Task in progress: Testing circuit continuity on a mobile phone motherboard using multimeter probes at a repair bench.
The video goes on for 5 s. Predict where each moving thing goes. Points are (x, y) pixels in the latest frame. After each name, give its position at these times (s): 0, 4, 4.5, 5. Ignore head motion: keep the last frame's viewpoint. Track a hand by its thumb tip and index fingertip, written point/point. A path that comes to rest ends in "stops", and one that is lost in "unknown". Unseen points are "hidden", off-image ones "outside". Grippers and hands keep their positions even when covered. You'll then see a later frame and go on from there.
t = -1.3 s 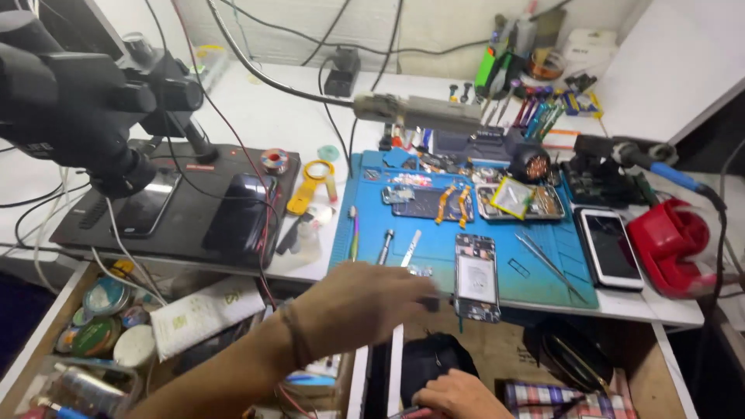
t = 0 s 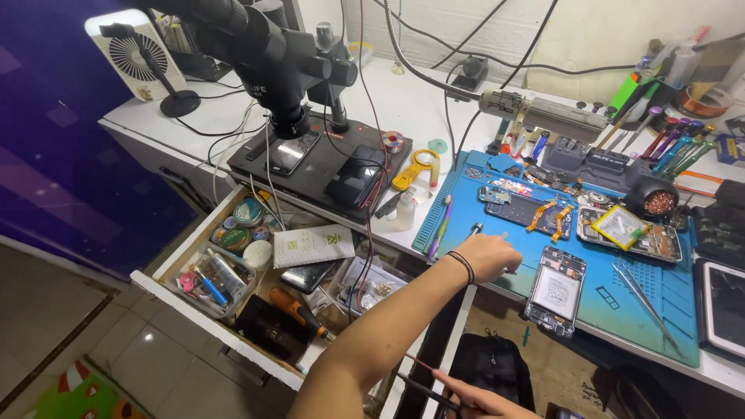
red and black multimeter probes: (424, 381) (431, 365) stops
white USB cable: (270, 180) (251, 249) (49, 190) (249, 192)
left hand: (498, 263)/(510, 270) (247, 254)/(257, 243) outside (277, 268)/(288, 276)
right hand: (455, 406)/(433, 374) (452, 385)/(466, 402) unknown

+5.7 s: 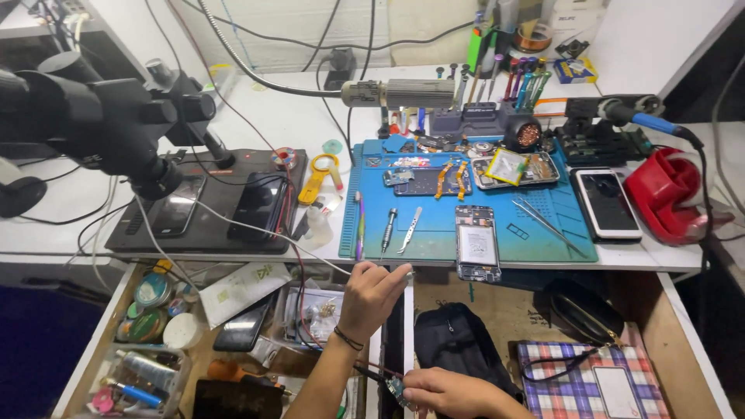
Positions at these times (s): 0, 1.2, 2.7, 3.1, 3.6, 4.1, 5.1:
small blue-green circuit board: (398, 389) (418, 296) (443, 294) (440, 292) (442, 295) (442, 298) (438, 292)
red and black multimeter probes: (375, 371) (416, 387) stops
white USB cable: (262, 230) (273, 228) (185, 309) (223, 374) stops
white USB cable: (84, 254) (84, 254) (84, 254) (84, 254) (92, 250) (8, 240) (211, 241)
left hand: (405, 278)/(408, 267) (400, 299)/(395, 294) (221, 390)/(219, 417) (159, 359)/(162, 343) (89, 282)/(103, 288) (1, 286)/(15, 262) (303, 303)/(300, 283)
right hand: (403, 390)/(420, 403) (421, 293)/(420, 314) (442, 303)/(429, 302) (439, 301)/(434, 297) (441, 303)/(441, 296) (440, 307)/(437, 301) (438, 300)/(438, 301)

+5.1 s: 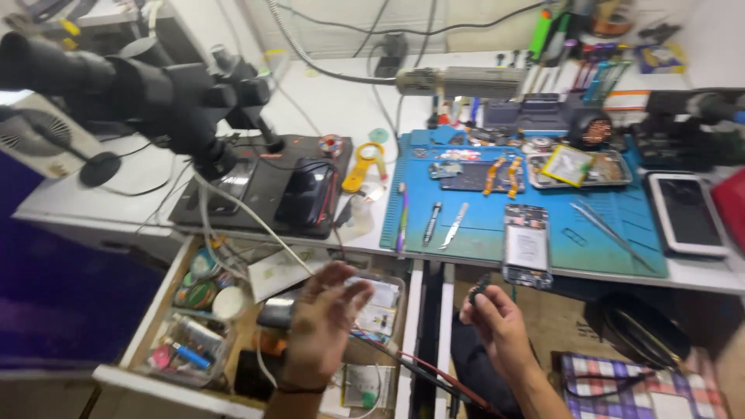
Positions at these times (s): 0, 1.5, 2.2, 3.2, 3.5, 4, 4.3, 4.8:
small blue-green circuit board: (478, 290) (483, 296) (460, 309) (459, 305) stops
white USB cable: (262, 221) (316, 235) (315, 239) (305, 238) stops
left hand: (342, 288)/(341, 268) (442, 289)/(450, 283) (429, 298)/(432, 283) (438, 297)/(439, 292) (440, 300)/(438, 296) stops
right hand: (478, 298)/(478, 300) (480, 300)/(472, 296) (461, 313)/(457, 314) (461, 307)/(464, 315) (461, 308)/(464, 318) stops

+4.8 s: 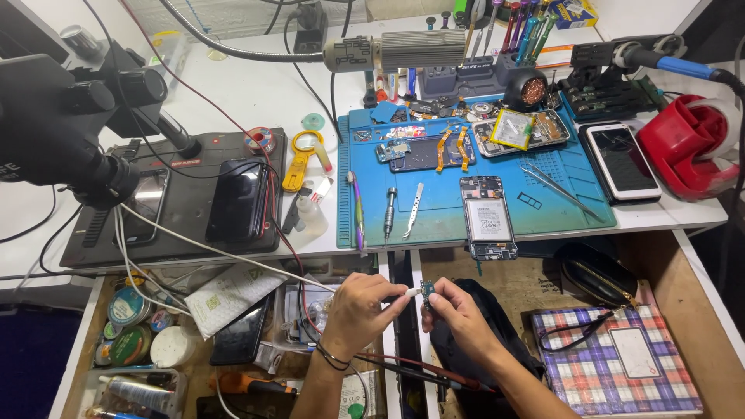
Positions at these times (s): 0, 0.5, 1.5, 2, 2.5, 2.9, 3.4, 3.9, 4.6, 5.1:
small blue-green circuit board: (427, 292) (427, 296) (430, 286) (419, 298) (416, 298) (418, 294) (423, 301) (423, 312) (405, 291) (399, 285)
white USB cable: (244, 258) (246, 259) (243, 260) (244, 263) (240, 266) (239, 266) (241, 268) (240, 265) (216, 282) (217, 287)
silver precision screwdriver: (390, 212) (390, 212) (390, 212) (390, 212) (390, 212) (390, 212) (390, 212) (390, 212) (390, 212) (394, 196)
left hand: (409, 298)/(406, 296) (410, 302)/(407, 297) (406, 292)/(404, 289) (406, 308)/(402, 316) (403, 306)/(402, 317) (403, 301)/(403, 313) (409, 304)/(401, 297) (409, 312)/(400, 311) (388, 296)/(380, 295) (383, 291)/(376, 292)
right hand: (430, 296)/(432, 308) (428, 298)/(432, 312) (443, 285)/(422, 280) (424, 302)/(431, 322) (419, 303)/(427, 325) (433, 291)/(426, 317) (434, 292)/(428, 312) (424, 305)/(430, 323) (431, 266)/(419, 279) (381, 233)/(385, 223)

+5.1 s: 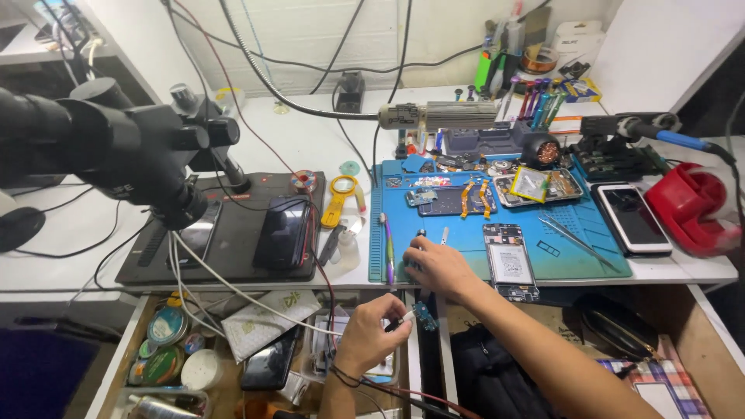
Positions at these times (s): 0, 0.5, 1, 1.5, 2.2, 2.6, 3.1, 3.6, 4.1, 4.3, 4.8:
small blue-green circuit board: (425, 317) (425, 315) (426, 315) (425, 317) (420, 316) (419, 313) (416, 288) (414, 269) (431, 267) (433, 265) (433, 257)
white USB cable: (262, 306) (265, 302) (263, 306) (249, 304) (242, 304) (254, 305) (344, 288) (407, 276) (328, 287) (291, 285) (307, 291)
purple and green toothbrush: (389, 249) (389, 249) (389, 249) (389, 249) (389, 249) (381, 228) (418, 213) (491, 298) (493, 298) (480, 279) (447, 267)
silver precision screwdriver: (419, 237) (415, 236) (410, 234) (406, 233) (350, 221) stops
silver perforated tweezers: (445, 236) (461, 230) hidden hidden (357, 232) (364, 236) stops
right hand: (406, 271)/(409, 261) (440, 257)/(434, 251) (468, 248)/(449, 237) (415, 251)/(395, 235) (368, 241)/(355, 228) (383, 251)/(382, 222) (419, 240)/(421, 228) (487, 303)/(476, 299) (490, 300)/(482, 287) (478, 283)/(468, 263) (453, 287)/(447, 244)

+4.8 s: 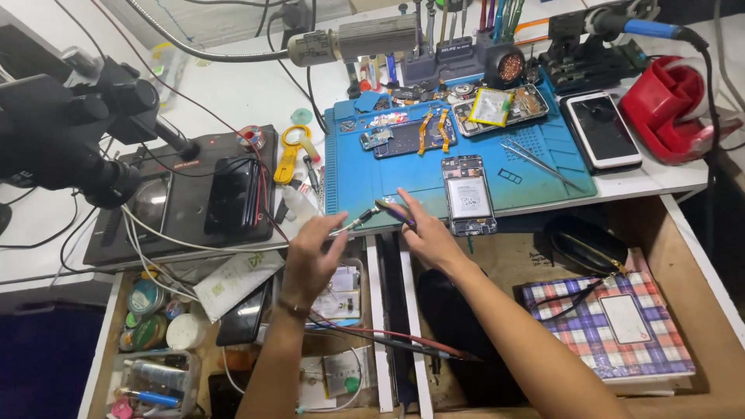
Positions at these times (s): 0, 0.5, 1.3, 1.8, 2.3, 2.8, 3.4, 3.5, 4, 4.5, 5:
red and black multimeter probes: (433, 348) (443, 349) (432, 352) (424, 355) (424, 355) (424, 355) (424, 355) (429, 356) (439, 356) (368, 290) (370, 299)
purple and green toothbrush: (397, 213) (396, 217) (389, 216) (377, 231) (364, 247) (262, 191) (286, 225) stops
left hand: (349, 233)/(353, 215) (431, 345)/(434, 329) (400, 337)/(398, 339) (353, 266)/(349, 245) (341, 259)/(344, 254) (251, 219)/(254, 218) (368, 336)/(371, 322) (414, 362)/(418, 343) (420, 370)/(429, 356) (375, 311)/(366, 301) (366, 321)/(366, 312)
right hand: (405, 232)/(396, 189) (405, 233)/(397, 191) (402, 233)/(392, 190) (401, 241)/(380, 199) (397, 268)/(380, 202) (397, 259)/(381, 203) (392, 244)/(377, 191) (390, 240)/(373, 189) (397, 234)/(385, 181) (410, 321)/(401, 278) (388, 334)/(360, 307)

